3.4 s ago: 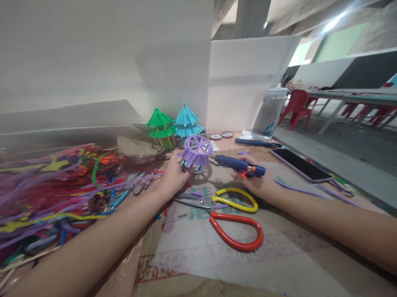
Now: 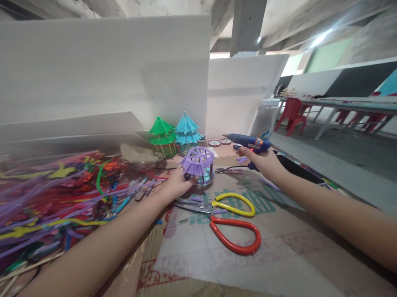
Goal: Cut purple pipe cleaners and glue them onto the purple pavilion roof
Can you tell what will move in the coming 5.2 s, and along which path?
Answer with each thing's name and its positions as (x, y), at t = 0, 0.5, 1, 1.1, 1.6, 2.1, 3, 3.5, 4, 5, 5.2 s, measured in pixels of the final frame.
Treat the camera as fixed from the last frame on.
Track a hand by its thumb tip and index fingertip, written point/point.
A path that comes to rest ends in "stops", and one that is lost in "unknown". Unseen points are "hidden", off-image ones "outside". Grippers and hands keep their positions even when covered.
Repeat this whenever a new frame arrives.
blue hot glue gun: (247, 142) (224, 141) (221, 144) stops
short purple pipe cleaner piece: hidden hidden hidden hidden (241, 160) (241, 160) (222, 163) (217, 169) stops
left hand: (198, 175)/(197, 165) (198, 175)/(196, 167) (198, 175)/(196, 166) (199, 176)/(196, 165) (196, 176)/(194, 169) (197, 176)/(192, 173) (202, 178)/(199, 160) stops
right hand: (240, 147)/(241, 149) (221, 148)/(224, 143) (220, 151)/(221, 147) (220, 152)/(221, 147) (240, 159)/(240, 158) (245, 162)/(241, 163) (221, 166)/(222, 169) (216, 172)/(221, 177) (214, 174)/(219, 181) (213, 170)/(217, 182) (214, 169)/(216, 183)

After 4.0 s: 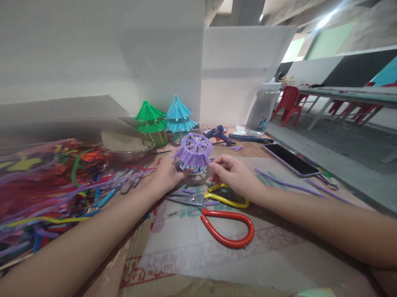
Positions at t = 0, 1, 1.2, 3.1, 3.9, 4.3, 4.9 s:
short purple pipe cleaner piece: (209, 163) (208, 161) (209, 161) (206, 147) hidden hidden hidden
left hand: (196, 169)/(192, 149) (194, 168)/(191, 148) (193, 168)/(192, 148) (193, 169)/(193, 151) (191, 168)/(189, 159) (171, 162)/(172, 163) (202, 140)/(194, 144)
right hand: (207, 165)/(212, 171) (205, 160)/(210, 173) (206, 159)/(209, 174) (210, 173)/(199, 152) (215, 173)/(224, 177) (209, 175)/(214, 177) (209, 175)/(211, 178)

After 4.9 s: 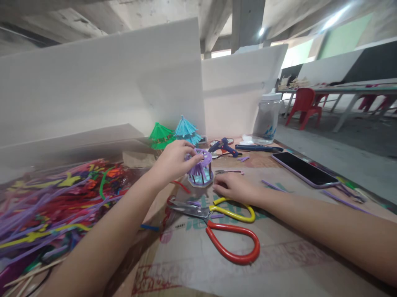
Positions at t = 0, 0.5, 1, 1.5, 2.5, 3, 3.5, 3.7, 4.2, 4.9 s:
left hand: (204, 155)/(198, 158) (205, 163)/(201, 165) (202, 159)/(200, 165) (204, 160)/(203, 164) (205, 160)/(203, 164) (203, 163)/(209, 161) (205, 169)/(205, 167) (206, 172)/(204, 167) (207, 171)/(205, 171) (186, 144)/(181, 155)
right hand: (215, 187)/(217, 189) (215, 187)/(218, 190) (213, 176)/(218, 186) (207, 176)/(204, 186) (209, 172)/(209, 188) (210, 174)/(211, 177) (210, 173)/(213, 180) (211, 173)/(213, 178) (211, 174)/(213, 179) (213, 175)/(214, 172)

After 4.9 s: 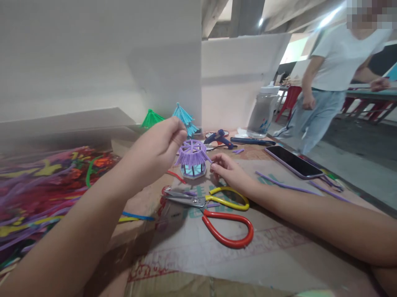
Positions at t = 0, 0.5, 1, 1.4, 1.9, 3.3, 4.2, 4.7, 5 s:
purple pipe cleaner pavilion: (193, 158) (194, 158) (195, 159) (195, 160) (202, 158) (203, 156) (203, 151) (203, 156) (203, 152)
left hand: (186, 132)/(180, 144) (191, 145)/(179, 148) (194, 152)/(188, 154) (190, 146)/(186, 153) (200, 155)/(199, 154) unknown
right hand: (210, 166)/(211, 163) (209, 170)/(204, 162) (208, 168)/(203, 156) (207, 168)/(202, 166) (210, 166)/(211, 169) stops

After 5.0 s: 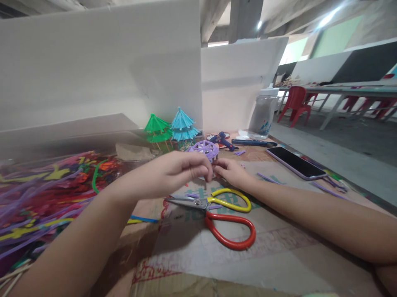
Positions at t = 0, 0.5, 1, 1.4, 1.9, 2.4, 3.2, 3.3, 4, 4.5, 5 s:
purple pipe cleaner pavilion: (204, 154) (203, 158) (201, 158) (196, 158) (199, 158) (201, 159) (200, 159) (199, 159) (196, 162) stops
left hand: (206, 174)/(211, 184) (193, 144)/(190, 150) (184, 165)/(185, 164) (183, 167)/(184, 164) (174, 165)/(176, 164) (198, 152)/(196, 154) (200, 155)/(196, 160) (200, 154)/(195, 159) (196, 148)/(197, 155) (189, 152)/(191, 149) (189, 150)/(191, 149)

